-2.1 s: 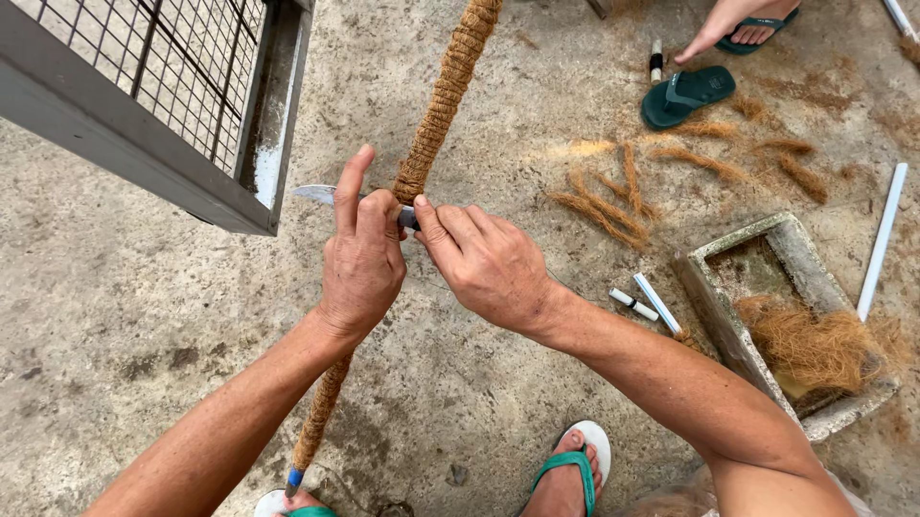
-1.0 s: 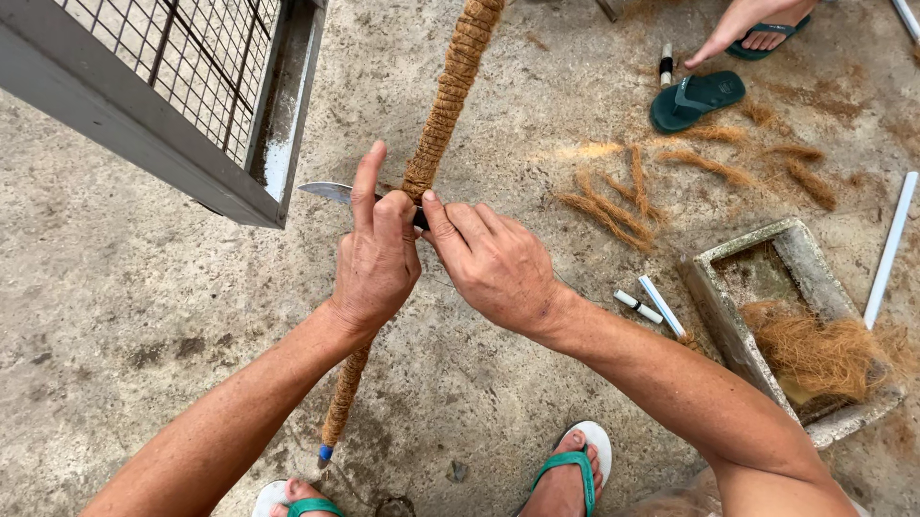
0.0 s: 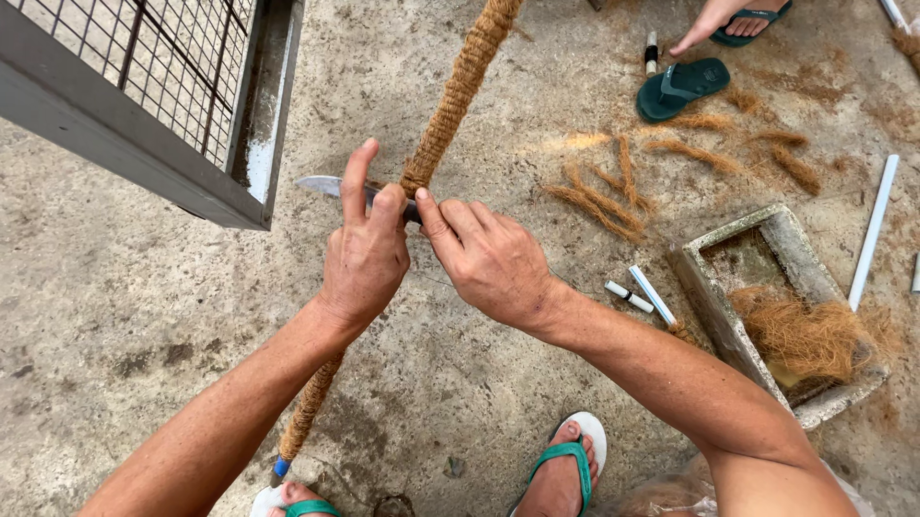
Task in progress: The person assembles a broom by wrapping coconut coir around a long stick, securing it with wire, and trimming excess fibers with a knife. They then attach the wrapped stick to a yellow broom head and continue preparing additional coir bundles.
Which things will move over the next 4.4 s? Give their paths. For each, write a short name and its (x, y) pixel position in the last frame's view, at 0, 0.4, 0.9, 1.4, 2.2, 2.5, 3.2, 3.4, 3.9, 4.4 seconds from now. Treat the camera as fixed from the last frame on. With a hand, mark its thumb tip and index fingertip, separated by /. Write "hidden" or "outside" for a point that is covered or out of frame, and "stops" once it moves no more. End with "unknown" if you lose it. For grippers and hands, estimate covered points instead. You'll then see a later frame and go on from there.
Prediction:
long coir-wrapped stick: (410, 187) (379, 181) (324, 183) (387, 203) (405, 201) (352, 203) (350, 219) (363, 197) (351, 206) (424, 136)
black-handled knife: (385, 200) (422, 213) (560, 285) (585, 340) stops
left hand: (392, 212)/(397, 192) (369, 188)/(364, 179) (319, 186)/(318, 171) (389, 189)/(369, 174) (441, 303)/(435, 289) (368, 296)/(353, 280) (364, 310)/(344, 300) (368, 309)/(351, 296) (342, 330)/(300, 312) (535, 205)/(520, 185)
right hand: (435, 238)/(422, 190) (456, 243)/(433, 199) (563, 307)/(561, 291) (543, 365)/(549, 341) (423, 335)/(425, 335) (438, 357)/(438, 349) (455, 359)/(452, 367) (454, 356)/(452, 361) (573, 293)/(569, 289) (780, 206)/(802, 211)

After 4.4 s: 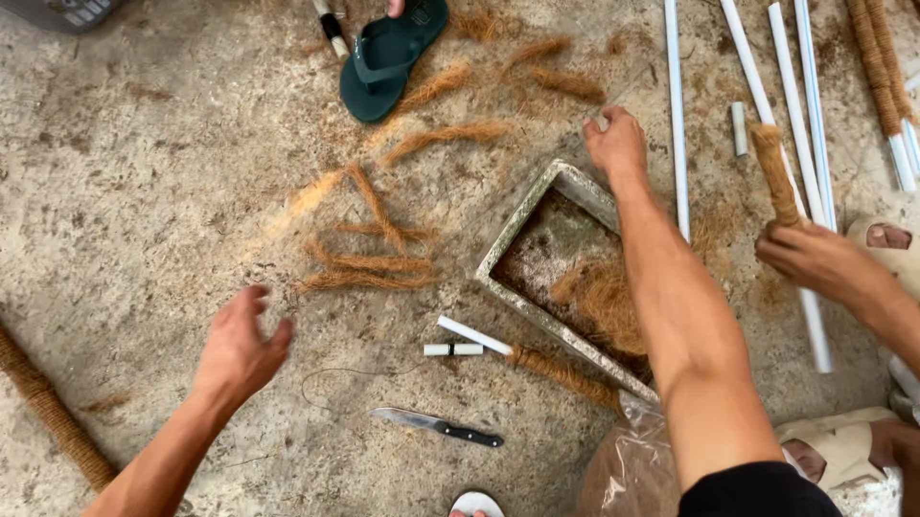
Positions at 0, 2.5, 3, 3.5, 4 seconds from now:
yellow broom head: hidden hidden hidden outside (503, 57)
right hand: (582, 123)/(610, 111) (570, 152)/(617, 122) (576, 153)/(623, 125) (564, 117)/(614, 68) (550, 115)/(608, 61)

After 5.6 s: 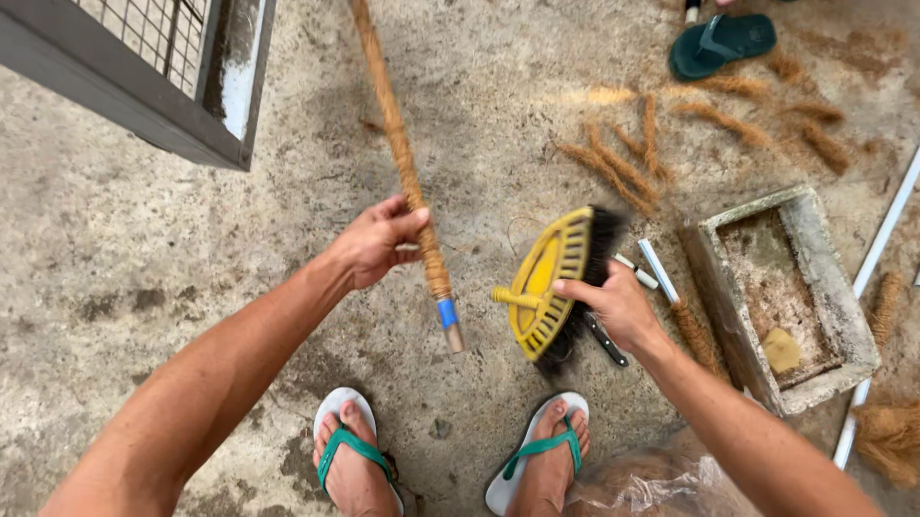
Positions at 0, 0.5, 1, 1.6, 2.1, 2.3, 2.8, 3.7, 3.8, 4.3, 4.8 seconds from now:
long coir-wrapped stick: (400, 144) (552, 85) (595, 72) (574, 62) (608, 68) (613, 68) (539, 8) (569, 37) (566, 39) (560, 34) outside
yellow broom head: (558, 287) (638, 283) (664, 260) (726, 243) (695, 267) (679, 272) (857, 247) (695, 262) (682, 271) (604, 283) (357, 296)
left hand: (423, 214)/(427, 210) (549, 120)/(549, 90) (586, 111)/(578, 81) (576, 96)/(560, 71) (594, 117)/(593, 81) (598, 128)/(600, 86) (554, 57)/(529, 37) (586, 64)/(566, 65) (589, 68)/(567, 70) (575, 103)/(551, 106) (371, 116)/(366, 119)
right hand: (559, 283)/(558, 263) (622, 289)/(619, 265) (617, 278)/(615, 257) (635, 276)/(644, 255) (629, 265)/(615, 247) (612, 266)/(588, 256) (565, 291)/(620, 246) (568, 276)/(559, 250) (569, 279)/(561, 253) (548, 275)/(528, 256) (479, 329)/(467, 330)

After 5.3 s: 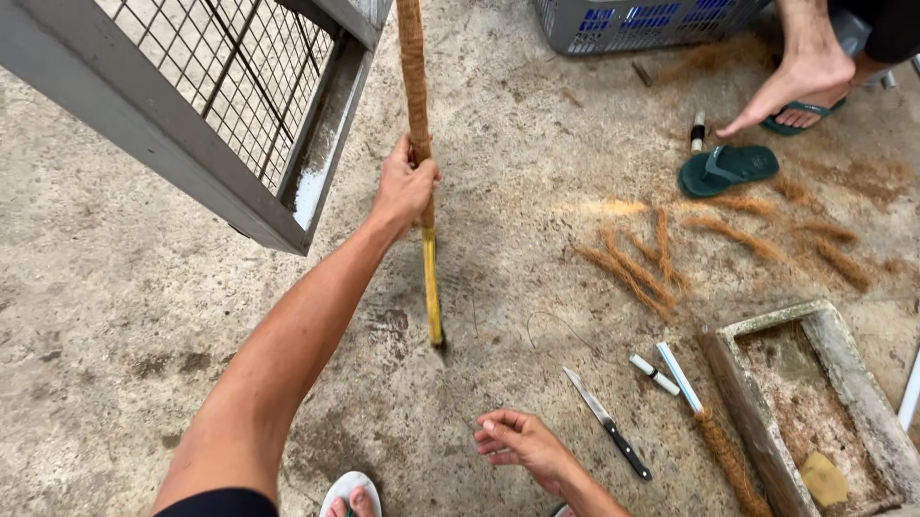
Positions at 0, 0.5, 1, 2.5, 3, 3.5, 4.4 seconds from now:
long coir-wrapped stick: (415, 93) (410, 53) (387, 74) (432, 144) stops
yellow broom head: (433, 302) (438, 199) (418, 184) (436, 208) stops
coir fiber bundle: (624, 279) (624, 279) (624, 279) (624, 279) (624, 279) (624, 279) (583, 280)
left hand: (430, 165)/(429, 144) (422, 99)/(402, 76) (389, 98)/(366, 79) (480, 356)/(492, 350) (507, 340)/(512, 342) (510, 360)/(511, 358) (563, 314)/(553, 318)
right hand: (489, 426)/(480, 426) (502, 399)/(492, 405) (513, 400)/(503, 406) (585, 399)/(584, 389) (634, 446)/(641, 452) (658, 399)/(665, 391) (595, 309)/(601, 297)

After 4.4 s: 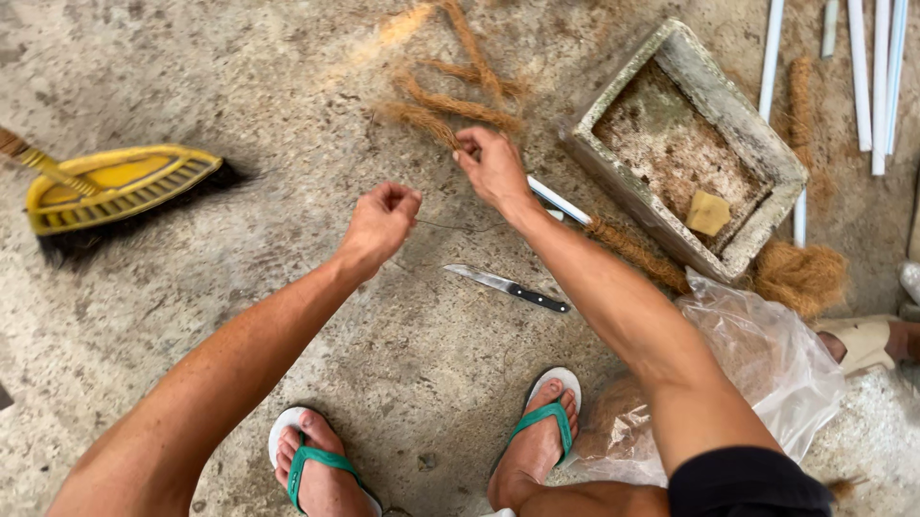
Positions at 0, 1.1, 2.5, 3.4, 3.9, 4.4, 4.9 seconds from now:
coir fiber bundle: (428, 124) (427, 204) (412, 177) (332, 198) (288, 158) (293, 204) (293, 204)
coir fiber bundle: (460, 108) (460, 108) (460, 108) (454, 96) (419, 92) (413, 126) (514, 146)
left hand: (419, 196)/(413, 199) (382, 111)/(383, 56) (374, 93)/(399, 69) (326, 183)/(329, 177) (307, 158)/(281, 138) (372, 85)/(392, 40) (504, 204)/(504, 141)
right hand: (455, 158)/(456, 137) (420, 235)/(408, 176) (440, 213)/(422, 164) (458, 121)/(451, 103) (424, 109)/(418, 94) (441, 170)/(424, 134) (575, 89)/(545, 39)

